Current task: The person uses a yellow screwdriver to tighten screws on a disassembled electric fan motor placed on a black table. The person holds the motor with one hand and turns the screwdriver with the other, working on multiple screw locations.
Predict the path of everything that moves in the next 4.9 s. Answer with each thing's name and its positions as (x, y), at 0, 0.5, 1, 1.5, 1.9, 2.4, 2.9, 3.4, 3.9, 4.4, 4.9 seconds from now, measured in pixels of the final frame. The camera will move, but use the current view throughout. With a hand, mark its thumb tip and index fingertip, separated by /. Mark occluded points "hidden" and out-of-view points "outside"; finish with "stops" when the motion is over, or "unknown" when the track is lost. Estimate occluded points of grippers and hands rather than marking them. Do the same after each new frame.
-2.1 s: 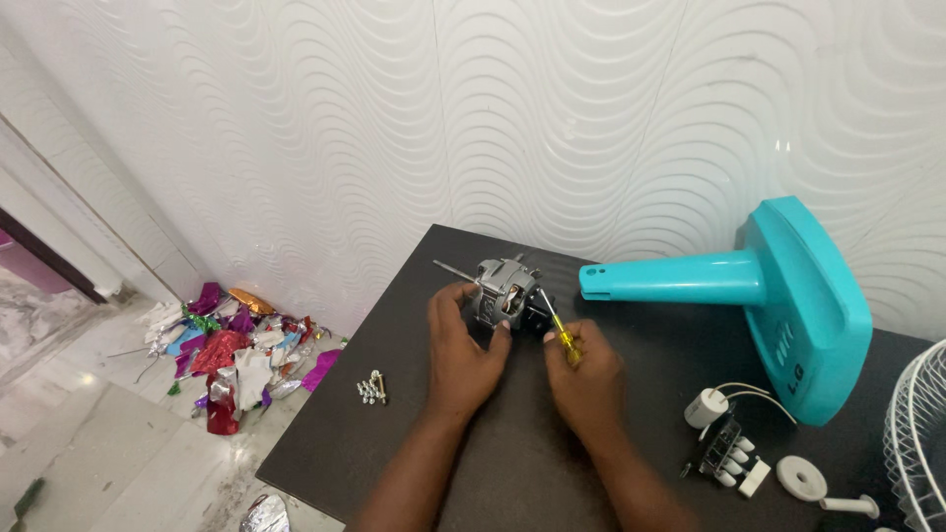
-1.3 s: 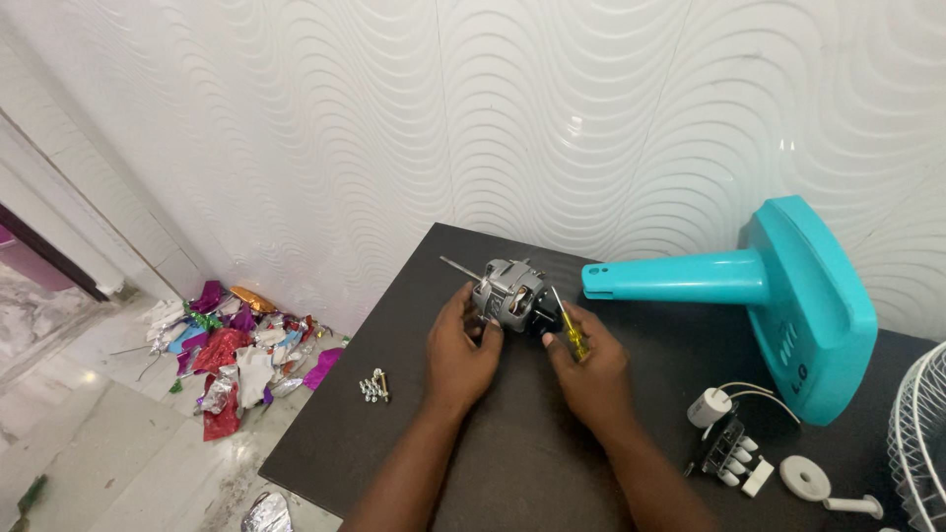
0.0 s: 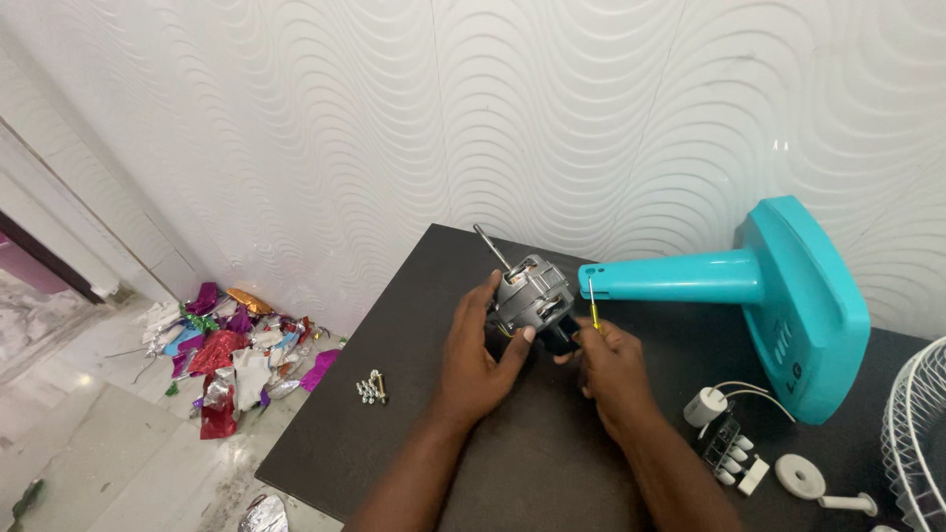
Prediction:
yellow screwdriver: (594, 313) (588, 316) (582, 315) (576, 316) (572, 317) (550, 325) (551, 328) (557, 326) stops
grey and black fan motor: (535, 301) (529, 308) (526, 309) (523, 307) (520, 304) (515, 300) stops
left hand: (529, 330)/(495, 272) (533, 340)/(492, 274) (521, 335)/(492, 279) (507, 320)/(493, 276) (500, 314)/(490, 276) (497, 311)/(485, 279) (491, 308)/(485, 299) (490, 305)/(488, 301) (494, 310)/(491, 306) stops
right hand: (583, 325)/(565, 326) (582, 331)/(565, 341) (574, 330)/(563, 347) (563, 322)/(560, 353) (558, 323)/(557, 360) (538, 331)/(550, 364) (535, 336)/(554, 359) (540, 334)/(559, 361) (541, 333)/(559, 353) (543, 333)/(560, 350) (546, 334)/(564, 359)

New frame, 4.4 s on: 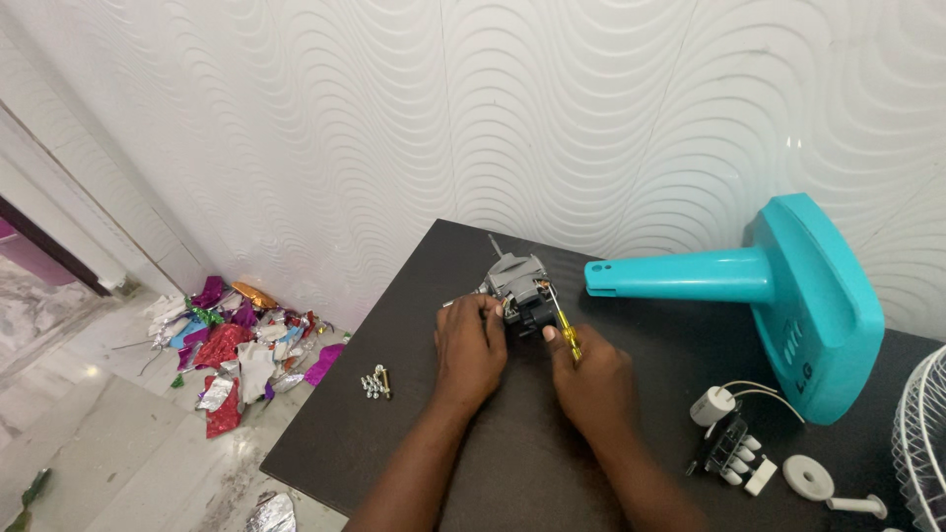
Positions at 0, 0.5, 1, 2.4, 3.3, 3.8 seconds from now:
yellow screwdriver: (565, 322) (565, 322) (568, 320) (566, 320) (567, 322) (521, 336)
left hand: (499, 312)/(493, 309) (503, 311)/(498, 311) (497, 313)/(496, 309) (484, 322)/(493, 314) (475, 310)/(479, 311) (464, 304)/(469, 305)
right hand: (547, 331)/(563, 348) (549, 333)/(568, 358) (551, 325)/(567, 333) (551, 330)/(569, 354) (556, 333)/(573, 331) (518, 354)/(529, 341)

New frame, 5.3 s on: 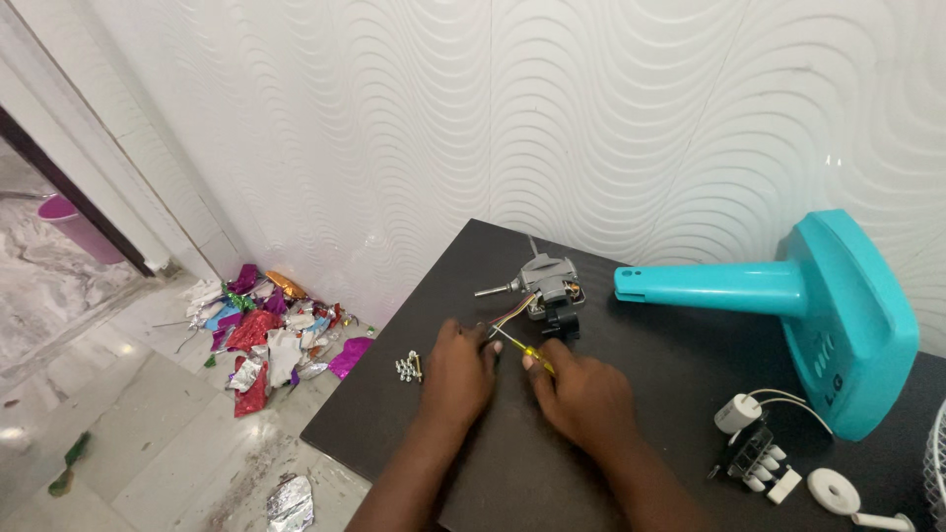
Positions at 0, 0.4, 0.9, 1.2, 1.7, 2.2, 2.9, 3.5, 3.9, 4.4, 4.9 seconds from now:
yellow screwdriver: (526, 349) (515, 361) (509, 368) (507, 365) (507, 364) (507, 364) (508, 364) (509, 364) (508, 364) (509, 364) (529, 335)
left hand: (496, 343)/(489, 330) (447, 352)/(447, 337) (435, 371)/(417, 346) (393, 343)/(396, 329) (393, 344)/(393, 334) (384, 349)/(392, 346) (399, 357)/(391, 360) (400, 357)/(390, 363) (400, 356)/(390, 363) (398, 356)/(391, 366) (415, 332)/(410, 330)
right hand: (527, 363)/(545, 356) (518, 374)/(537, 372) (513, 384)/(533, 378) (509, 389)/(528, 373) (508, 386)/(526, 379) (507, 385)/(528, 382) (508, 385)/(528, 384) (508, 386)/(528, 385) (508, 385)/(528, 385) (508, 387)/(530, 386) (533, 355)/(541, 354)

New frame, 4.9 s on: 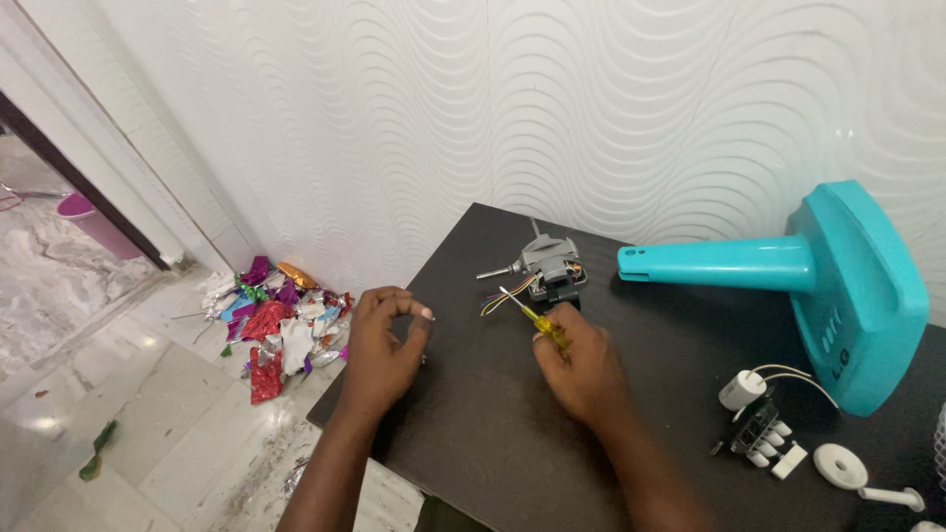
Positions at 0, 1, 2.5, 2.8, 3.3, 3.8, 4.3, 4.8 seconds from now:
yellow screwdriver: (537, 318) (582, 306) (570, 300) (567, 300) (575, 295) (589, 287) stops
left hand: (423, 316)/(419, 314) (549, 310)/(534, 286) (520, 292)/(524, 267) (520, 291)/(526, 267) (520, 292)/(526, 268) (519, 293)/(525, 266) (512, 300)/(524, 264) (514, 299)/(525, 264)
right hand: (540, 337)/(548, 336) (570, 303)/(578, 298) (574, 310)/(582, 301) (571, 313)/(581, 303) (580, 305)/(587, 300) (577, 299)/(594, 296) (576, 306)/(589, 290) (582, 307)/(592, 286)

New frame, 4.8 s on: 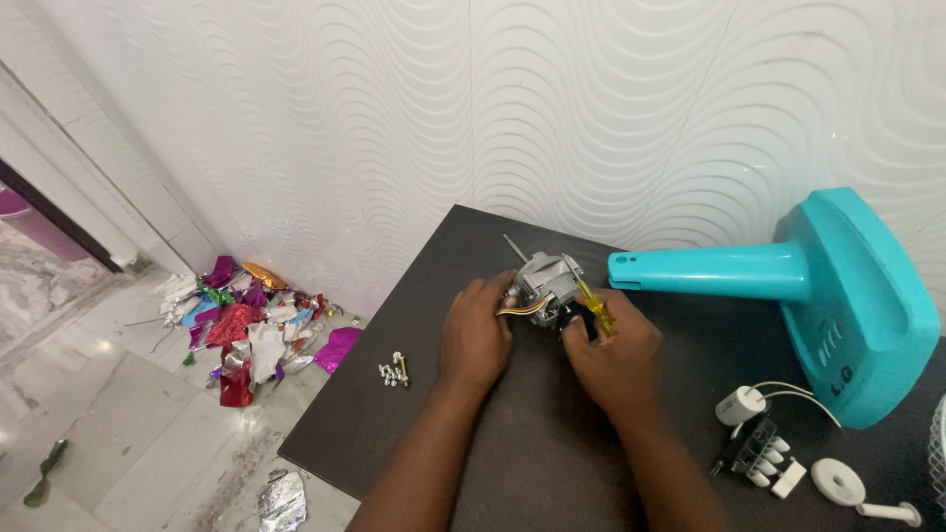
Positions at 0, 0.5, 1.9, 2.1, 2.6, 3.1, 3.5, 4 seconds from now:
yellow screwdriver: (588, 297) (587, 297) (587, 298) (592, 281) (582, 305) (581, 313) (575, 324) (573, 320)
grey and black fan motor: (548, 287) (547, 286) (547, 279) (546, 280) (541, 276) (530, 274) stops
left hand: (500, 308)/(511, 271) (503, 309)/(510, 270) (561, 328)/(545, 297) (561, 323)/(541, 295) (556, 318)/(535, 291) (547, 311)/(525, 287) stops
right hand: (574, 317)/(584, 294) (567, 310)/(581, 298) (574, 303)/(584, 313) (598, 300)/(600, 299) (579, 318)/(589, 309) (578, 324)/(584, 306) (576, 335)/(584, 317) (576, 335)/(582, 313)

